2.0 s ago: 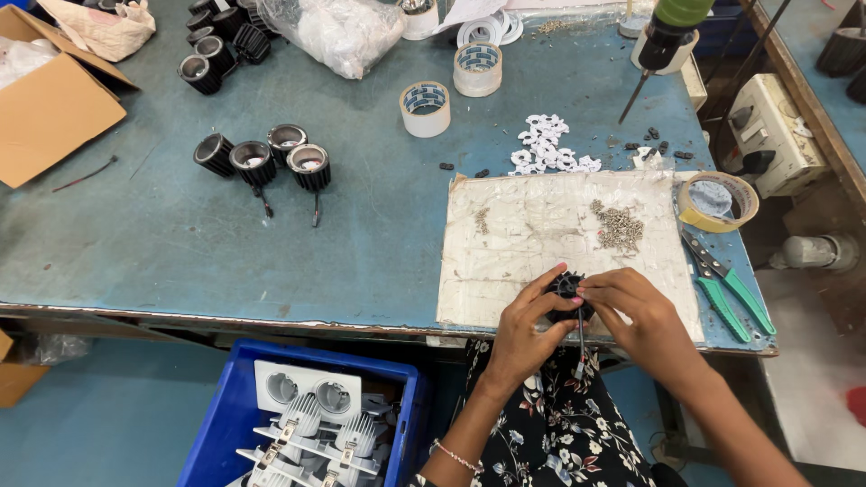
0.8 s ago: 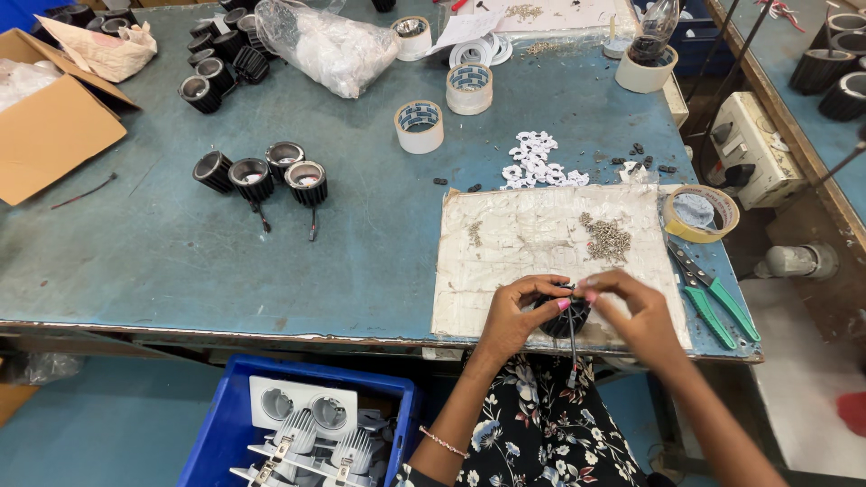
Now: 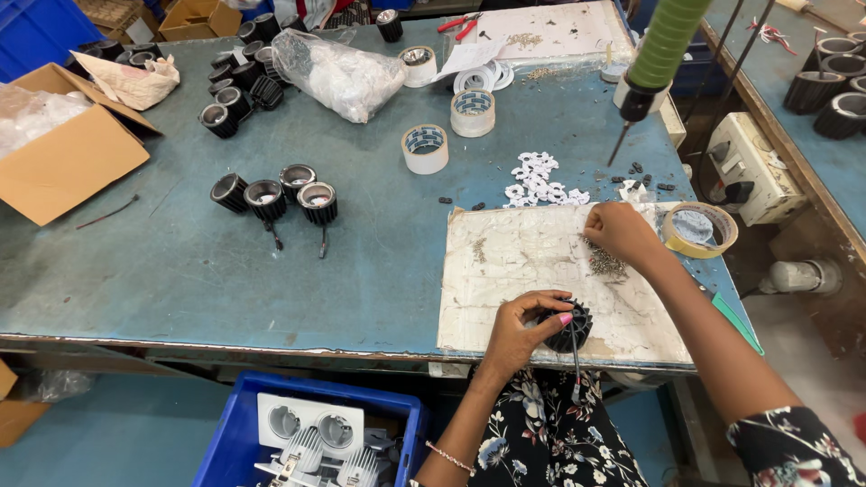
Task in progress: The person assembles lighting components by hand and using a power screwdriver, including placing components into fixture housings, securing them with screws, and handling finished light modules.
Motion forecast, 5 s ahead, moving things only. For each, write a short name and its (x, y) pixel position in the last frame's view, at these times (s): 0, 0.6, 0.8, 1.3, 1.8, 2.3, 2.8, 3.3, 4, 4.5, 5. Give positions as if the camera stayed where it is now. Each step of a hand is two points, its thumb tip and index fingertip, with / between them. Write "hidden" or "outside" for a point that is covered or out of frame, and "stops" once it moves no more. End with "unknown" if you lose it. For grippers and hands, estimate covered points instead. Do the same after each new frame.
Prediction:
green power screwdriver: (663, 47) (663, 47) (663, 47) outside hidden (645, 101) hidden (807, 138) (686, 154) (629, 166) (620, 163)
right hand: (588, 233)/(595, 234) (649, 201)/(648, 194) (685, 200)/(687, 194) (769, 255)/(770, 242) (645, 254)/(644, 245) (565, 222)/(569, 216) (639, 220)/(645, 210) outside/(846, 71) (747, 163)/(662, 134) (700, 170)/(633, 158) (686, 167)/(628, 194)

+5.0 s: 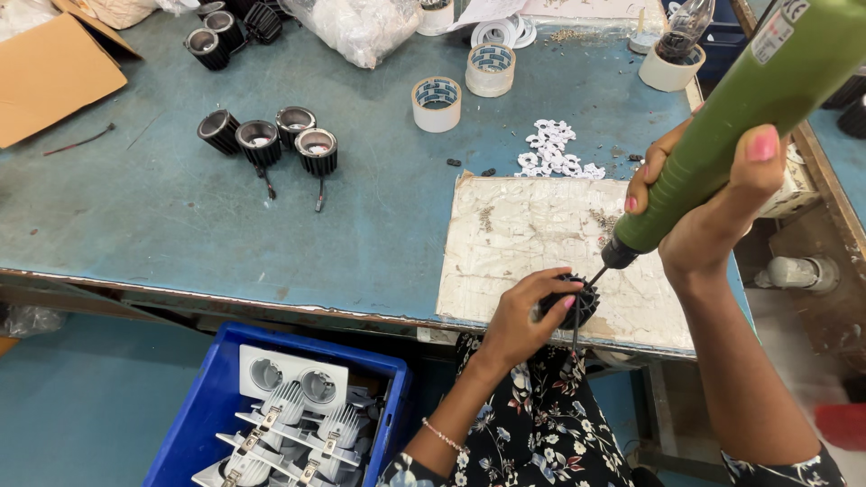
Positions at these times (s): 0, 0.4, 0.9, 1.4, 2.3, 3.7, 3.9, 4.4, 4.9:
green power screwdriver: (731, 124) (724, 131) (732, 126) (730, 130) (754, 121) outside outside (831, 260) (810, 263)
left hand: (574, 302)/(579, 287) (580, 328)/(577, 293) (580, 327)/(575, 292) (580, 327)/(575, 293) (579, 326)/(575, 288) (650, 241)/(639, 238) (611, 320)/(599, 308) (584, 347)/(569, 324) (580, 345)/(573, 326)
right hand: (772, 143)/(679, 171) (750, 152)/(680, 155) (753, 144)/(698, 133) (749, 152)/(689, 142) (791, 152)/(698, 134) outside outside outside/(824, 240) outside/(806, 224)

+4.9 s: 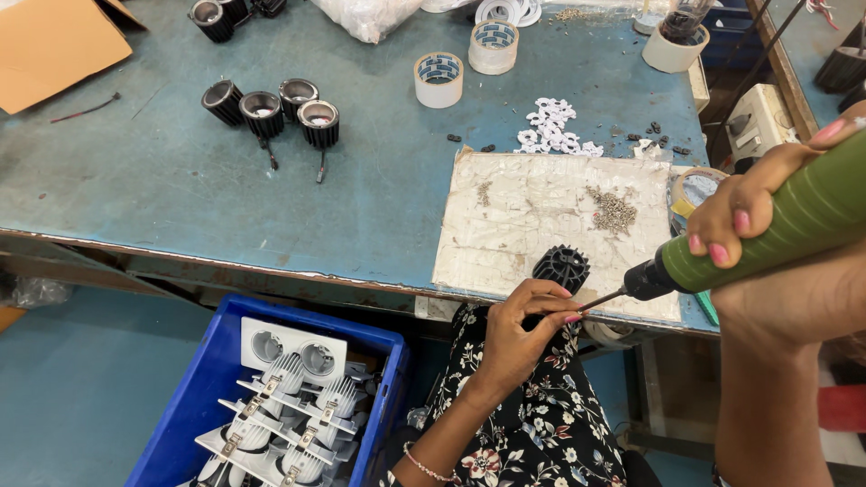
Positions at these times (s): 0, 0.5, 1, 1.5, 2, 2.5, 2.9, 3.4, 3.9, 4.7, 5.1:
green power screwdriver: (785, 216) (794, 213) (792, 207) (793, 247) (793, 258) (784, 219) (768, 170) (721, 139) (702, 140) (711, 125) (715, 131)
left hand: (570, 312)/(564, 294) (573, 309)/(560, 290) (583, 315)/(571, 290) (574, 295)/(558, 206) (583, 302)/(556, 214) (569, 281)/(567, 246) (567, 263)/(567, 253) (566, 263)/(563, 257) (567, 266)/(566, 256) (569, 299)/(567, 258) (572, 296)/(568, 259)
right hand: outside/(784, 181) outside/(803, 186) outside/(777, 187) outside/(843, 211) outside/(859, 248) (859, 183)/(821, 209) outside/(784, 144) (807, 144)/(705, 128) (775, 148)/(693, 130) (650, 130)/(681, 117) (670, 125)/(703, 110)

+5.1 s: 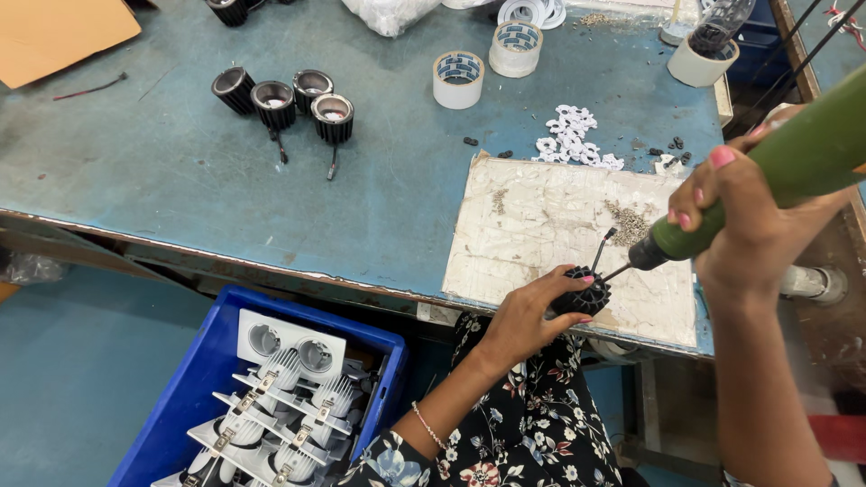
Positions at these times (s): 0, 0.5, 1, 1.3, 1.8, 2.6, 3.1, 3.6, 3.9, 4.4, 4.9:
green power screwdriver: (771, 169) (773, 170) (775, 157) (773, 155) (785, 163) (769, 166) (767, 163) (752, 160) (753, 154) (750, 144) (745, 132)
left hand: (589, 321)/(586, 281) (593, 323)/(588, 280) (596, 324)/(587, 282) (595, 325)/(588, 283) (596, 323)/(571, 259) (595, 320)/(563, 266) (598, 323)/(569, 265) (599, 324)/(581, 259) stops
right hand: (720, 158)/(758, 144) (716, 168)/(751, 147) (696, 181)/(724, 159) (697, 183)/(724, 166) (731, 157)/(756, 139) (722, 164)/(748, 148) (705, 160)/(757, 149) (679, 190)/(798, 139) (673, 167)/(746, 140) (665, 160)/(713, 152) (656, 165)/(707, 146)

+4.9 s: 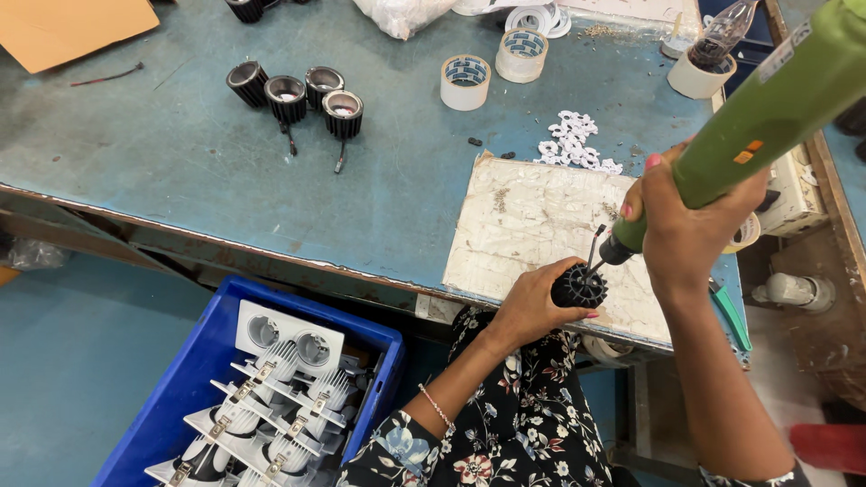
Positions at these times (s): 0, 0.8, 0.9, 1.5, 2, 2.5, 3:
black finned light housing with wire: (579, 288) (579, 289) (578, 289) (577, 289) (576, 290) (576, 302) (722, 307)
green power screwdriver: (737, 135) (780, 165) (778, 166) (772, 168) (791, 162) (837, 79) (837, 79)
left hand: (596, 317)/(580, 262) (598, 319)/(581, 263) (598, 320)/(580, 263) (597, 320)/(581, 265) (595, 318)/(579, 265) (600, 332)/(579, 272) (666, 364)/(658, 287)
right hand: (654, 163)/(702, 146) (719, 162)/(771, 147) (717, 159)/(771, 148) (697, 187)/(734, 159) (761, 152)/(794, 122) (772, 222)/(771, 231) (763, 298)/(712, 290)

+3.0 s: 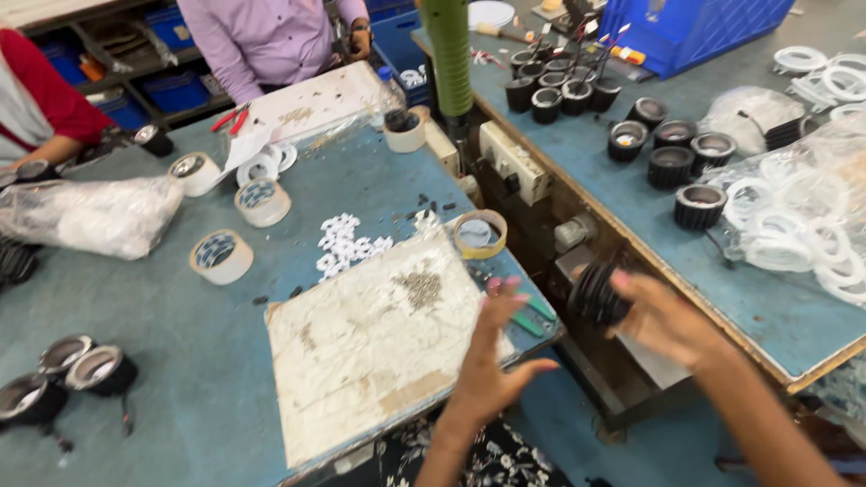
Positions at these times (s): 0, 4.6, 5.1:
green power screwdriver: (451, 57) (643, 123) hidden
left hand: (551, 366)/(520, 299) (649, 133)/(631, 81) (646, 192)/(642, 163)

